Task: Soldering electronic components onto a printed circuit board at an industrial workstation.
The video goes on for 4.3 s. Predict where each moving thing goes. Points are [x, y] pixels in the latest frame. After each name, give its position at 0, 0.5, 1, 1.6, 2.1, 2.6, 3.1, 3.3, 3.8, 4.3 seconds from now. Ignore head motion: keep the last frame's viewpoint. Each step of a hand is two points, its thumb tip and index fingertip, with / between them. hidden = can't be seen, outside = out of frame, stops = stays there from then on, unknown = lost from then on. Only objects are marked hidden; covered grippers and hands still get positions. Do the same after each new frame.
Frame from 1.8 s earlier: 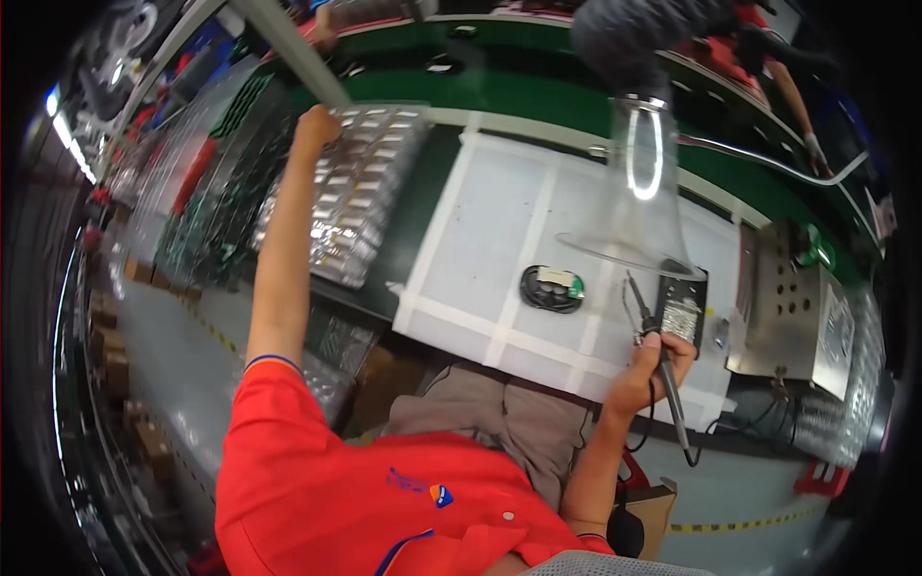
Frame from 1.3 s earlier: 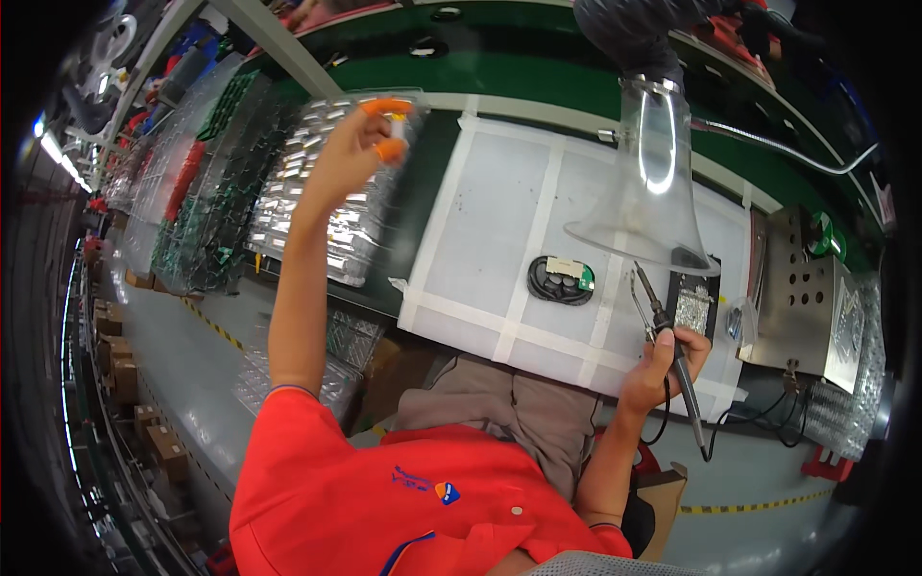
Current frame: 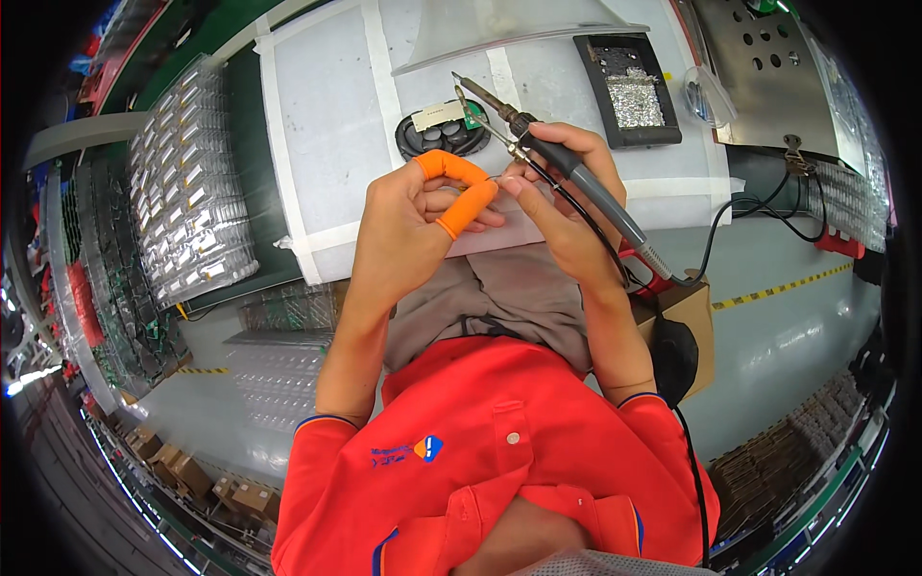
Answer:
soldering iron: [569, 163] [597, 164] [590, 171] [591, 175] [596, 177] [595, 168] [593, 157] [591, 155] [594, 160] [638, 157]
black oval housing with green circuit board: [442, 131] [442, 131] [442, 131] [442, 131] [444, 127] [455, 125] [457, 124] [458, 123] [458, 127] [419, 134]
small silver battery with yellow tape: [458, 194] [419, 131] [422, 122] [425, 116] [423, 130] [428, 126] [436, 124] [436, 124] [437, 127] [389, 141]
left hand: [488, 192]/[485, 181] [444, 123]/[437, 113] [440, 124]/[438, 115] [435, 124]/[440, 115] [448, 125]/[442, 116] [450, 113]/[440, 114] [452, 119]/[444, 118] [454, 118]/[446, 118] [456, 118]/[444, 117] [406, 116]/[402, 125]
right hand: [514, 185]/[532, 131] [559, 146]/[576, 133] [556, 157]/[576, 151] [562, 157]/[583, 155] [563, 157]/[583, 152] [561, 150]/[580, 142] [557, 143]/[575, 135] [556, 139]/[575, 134] [560, 143]/[579, 138] [619, 138]/[636, 137]

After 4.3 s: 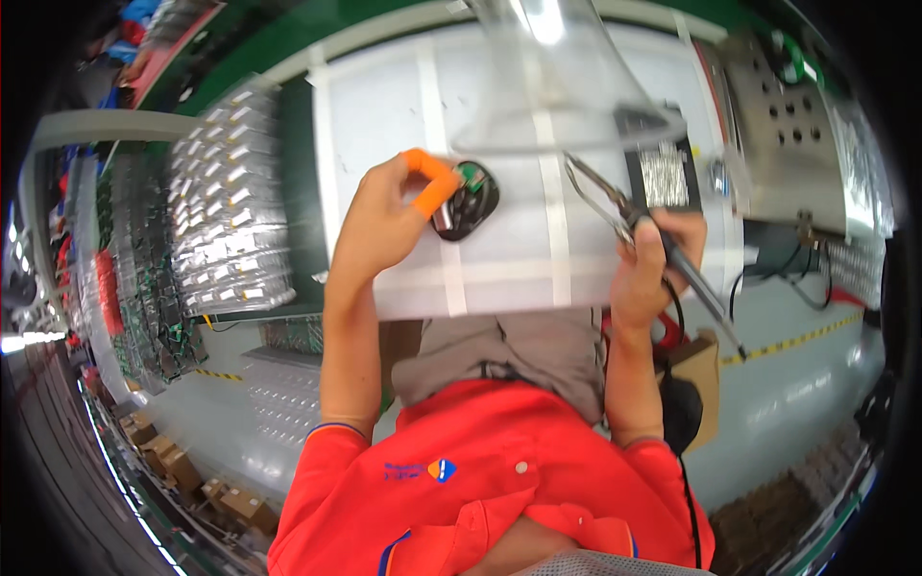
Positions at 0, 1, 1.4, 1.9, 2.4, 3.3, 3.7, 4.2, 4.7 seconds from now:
soldering iron: [660, 242] [664, 266] [667, 263] [675, 232] [678, 242] [588, 241] [587, 241] [624, 262] [614, 263]
black oval housing with green circuit board: [464, 200] [262, 91] [217, 74] stops
black oval housing with green circuit board: hidden hidden outside [482, 205] stops
small silver battery with yellow tape: [444, 216] hidden hidden [249, 43] stops
small silver battery with yellow tape: hidden hidden hidden hidden hidden [489, 254] [487, 250] [461, 201] [465, 200]
left hand: [454, 181]/[449, 189] outside outside [437, 216]/[418, 171] [189, 178]/[180, 193] [511, 258]/[509, 246] [513, 251]/[508, 240] [477, 204]/[482, 194] [477, 199]/[476, 191]
right hand: [645, 223]/[660, 221] [644, 240]/[657, 245] [651, 237]/[667, 236] [676, 212]/[680, 216] [674, 221]/[681, 222] [540, 254]/[566, 211] [536, 252]/[565, 208] [600, 237]/[614, 233] [581, 240]/[598, 242]

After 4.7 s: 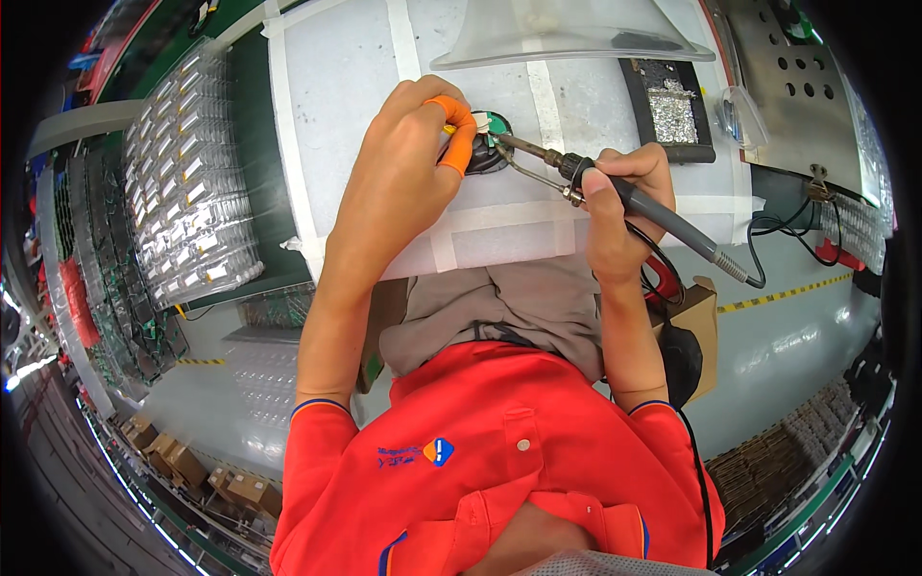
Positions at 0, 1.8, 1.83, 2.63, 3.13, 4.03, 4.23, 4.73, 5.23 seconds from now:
soldering iron: [628, 197] [632, 195] [633, 196] [683, 194] [672, 223] [689, 185] [694, 184] [686, 178] [655, 189]
black oval housing with green circuit board: [478, 143] [484, 153] [484, 153] outside outside outside outside outside hidden
small silver battery with yellow tape: [445, 138] [454, 140] [454, 139] [282, 26] [224, 3] [224, 3] [224, 3] [224, 3] hidden
left hand: [461, 130]/[460, 122] [456, 134]/[457, 126] [456, 133]/[457, 126] outside outside [469, 166]/[438, 104] [220, 152]/[184, 137] [159, 207]/[143, 219] [265, 183]/[252, 160]
right hand: [589, 171]/[608, 173] [594, 173]/[611, 173] [597, 173]/[614, 172] [668, 164]/[675, 168] [644, 199]/[664, 195] [689, 162]/[694, 161] [691, 156]/[695, 160] [679, 151]/[684, 155] [636, 175]/[642, 156]

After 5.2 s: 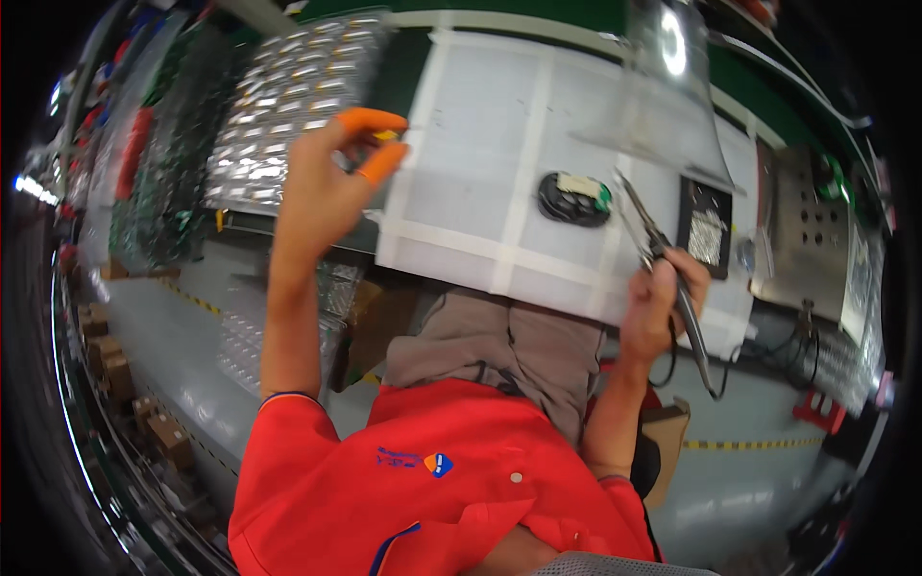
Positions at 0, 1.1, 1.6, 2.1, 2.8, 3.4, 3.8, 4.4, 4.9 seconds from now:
soldering iron: [674, 281] [642, 256] [670, 286] [673, 271] [678, 280] [674, 275] [675, 275] [683, 286] [699, 285]
black oval housing with green circuit board: [575, 199] [575, 199] [575, 199] [575, 199] [575, 199] [575, 199] [575, 199] [567, 207] [476, 108]
small silver battery with yellow tape: [377, 140] [562, 242] [563, 187] [568, 188] [568, 185] [568, 186] [568, 187] [553, 184] hidden
left hand: [397, 150]/[395, 127] [577, 251]/[574, 243] [578, 191]/[577, 184] [583, 187]/[575, 181] [586, 188]/[577, 182] [587, 186]/[573, 181] [587, 185]/[574, 180] [572, 185]/[565, 183] [473, 76]/[484, 80]
right hand: [664, 266]/[672, 254] [595, 261]/[633, 226] [656, 256]/[669, 260] [655, 248]/[667, 252] [665, 256]/[676, 258] [654, 248]/[668, 254] [657, 250]/[671, 254] [669, 261]/[680, 266] [699, 261]/[703, 269]

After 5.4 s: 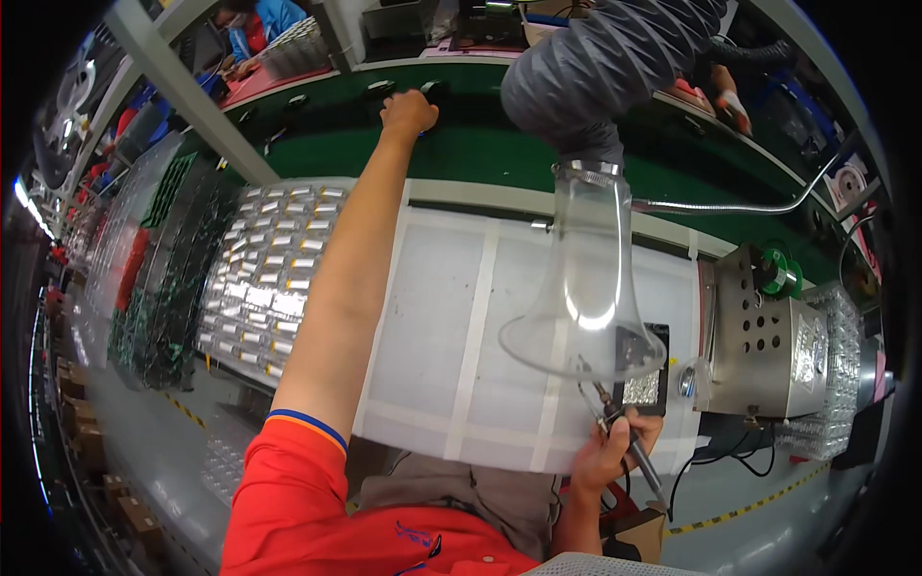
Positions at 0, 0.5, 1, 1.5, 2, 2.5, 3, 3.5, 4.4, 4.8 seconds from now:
soldering iron: [628, 436] [628, 455] [640, 430] [637, 431] [610, 432] [578, 418] [581, 418] [580, 414] [590, 422] [590, 425]
black oval housing with green circuit board: [404, 191] [387, 129] stops
black oval housing with green circuit board: hidden hidden [476, 362] [506, 368] stops
small silver battery with yellow tape: hidden hidden hidden hidden [328, 324] [503, 414] [505, 420] [505, 413] [492, 364] [494, 365]
left hand: [433, 109]/[408, 93] [459, 110]/[441, 95] [458, 380]/[466, 340] [224, 277]/[209, 270] [342, 331]/[336, 316] [516, 416]/[507, 407] [515, 428]/[512, 417] [519, 424]/[514, 415] [503, 361]/[504, 355] [506, 363]/[505, 357]
right hand: [625, 422]/[631, 424] [619, 434]/[627, 434] [647, 418]/[647, 417] [643, 412]/[642, 417] [608, 419]/[613, 416] [537, 421]/[566, 391] [534, 422]/[567, 388] [532, 422]/[566, 388] [571, 402]/[584, 405] [571, 407]/[586, 408]

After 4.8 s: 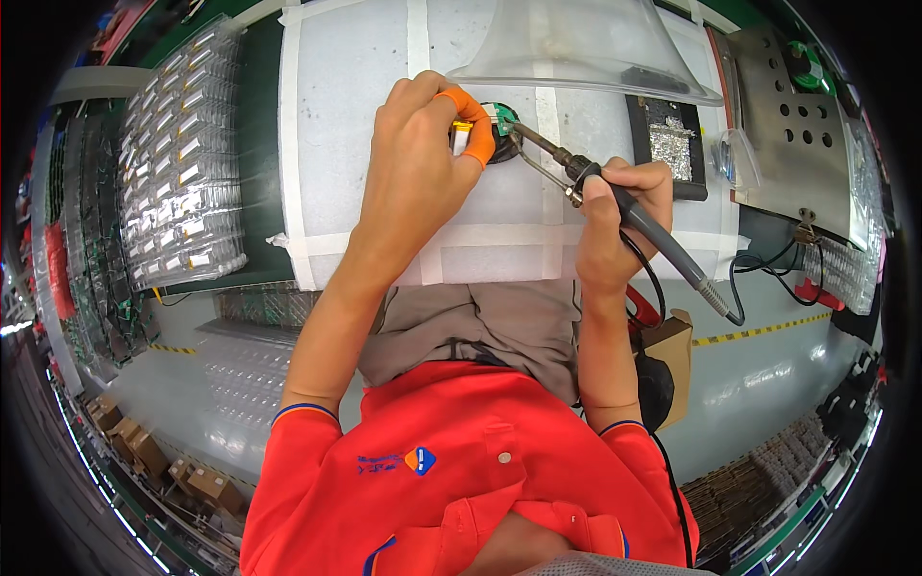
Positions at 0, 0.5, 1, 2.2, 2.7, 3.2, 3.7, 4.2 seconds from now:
soldering iron: [619, 202] [629, 207] [619, 205] [637, 208] [668, 221] [662, 223] [649, 245] [655, 232]
black oval housing with green circuit board: [487, 134] [487, 134] [487, 134] [471, 128] outside hidden hidden hidden
small silver battery with yellow tape: [460, 137] [456, 135] [461, 136] [435, 123] [328, 1] hidden hidden hidden
left hand: [476, 130]/[474, 123] [474, 129]/[467, 120] [474, 132]/[472, 120] [470, 118]/[460, 113] outside outside outside outside
right hand: [586, 176]/[608, 177] [599, 180]/[621, 180] [586, 177]/[609, 180] [625, 185]/[643, 189] [651, 193]/[666, 197] [643, 196]/[658, 196] [617, 224]/[641, 217] [634, 210]/[655, 209]

